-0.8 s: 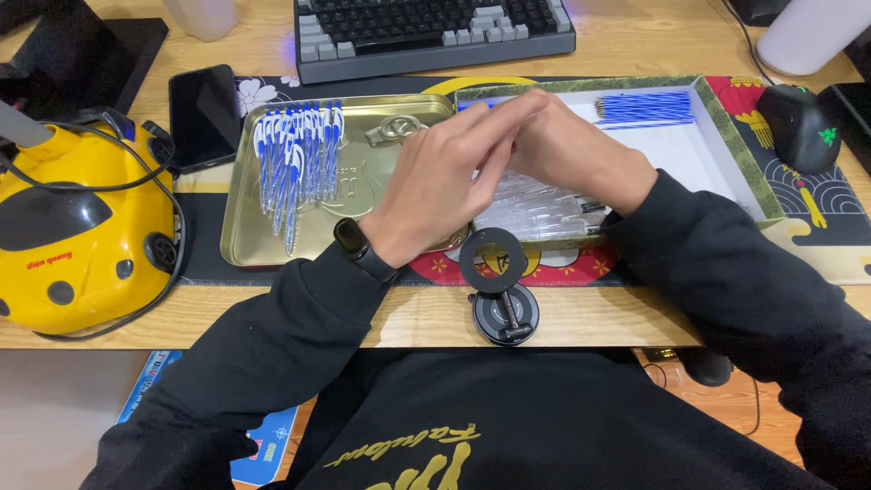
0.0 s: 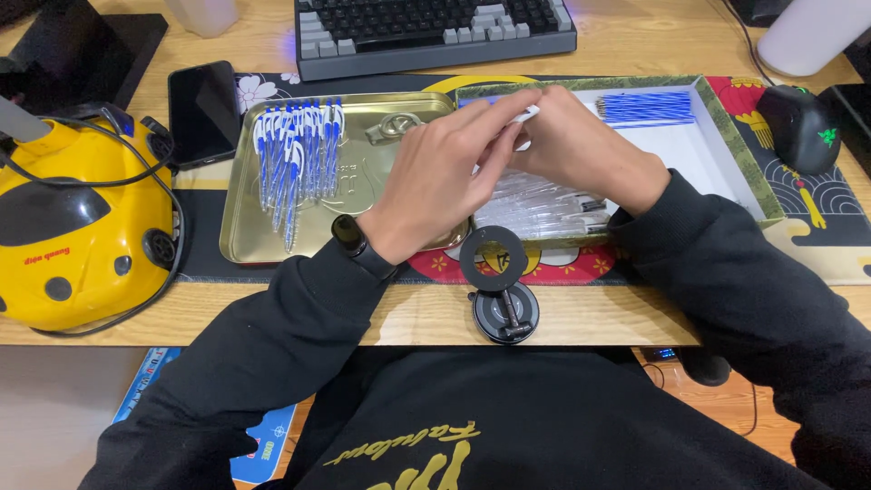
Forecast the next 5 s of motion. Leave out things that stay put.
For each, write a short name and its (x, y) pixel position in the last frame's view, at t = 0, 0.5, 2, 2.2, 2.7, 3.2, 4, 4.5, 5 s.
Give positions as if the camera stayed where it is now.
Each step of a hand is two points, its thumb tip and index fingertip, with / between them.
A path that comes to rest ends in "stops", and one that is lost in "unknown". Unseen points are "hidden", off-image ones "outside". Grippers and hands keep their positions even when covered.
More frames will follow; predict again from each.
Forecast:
clear pen barrel with white clip: (519, 120) (515, 138) hidden hidden (529, 141) (528, 158) (551, 156) (574, 175) (569, 169)
left hand: (515, 129)/(537, 94) (499, 137)/(520, 124) (471, 138)/(525, 112) (477, 140)/(532, 114) (506, 149)/(537, 127) (510, 135)/(516, 149) (558, 167)/(529, 166) (577, 186)/(545, 193) (564, 180)/(510, 204)
right hand: (503, 151)/(516, 151) (521, 161)/(515, 157) (666, 137)/(668, 135) (653, 139)/(652, 138) (596, 123)/(586, 116) (534, 182)/(523, 167) (725, 197)/(702, 205) (642, 159)/(631, 165) (544, 163)/(540, 173)

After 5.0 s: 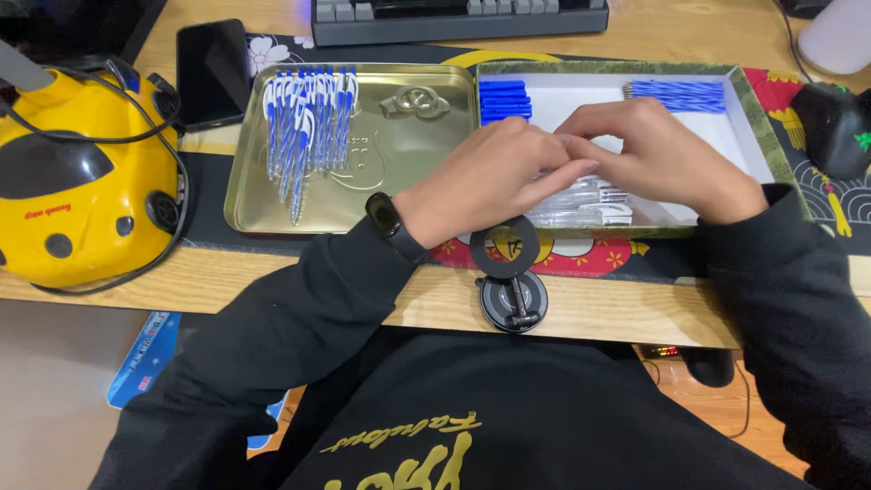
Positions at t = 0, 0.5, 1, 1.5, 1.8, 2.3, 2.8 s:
clear pen barrel with white clip: (595, 158) (590, 152) hidden hidden hidden (331, 81) (343, 89)
left hand: (589, 168)/(529, 190) (596, 172)/(519, 197) (558, 91)/(497, 158) (445, 115)/(426, 91) (442, 113)/(429, 113) (397, 110)/(391, 104) (376, 120)/(397, 114)
right hand: (567, 149)/(562, 160) (580, 166)/(551, 165) (564, 127)/(530, 165) (554, 138)/(526, 170) (548, 144)/(526, 172) (550, 146)/(526, 169) (549, 145)/(523, 166)

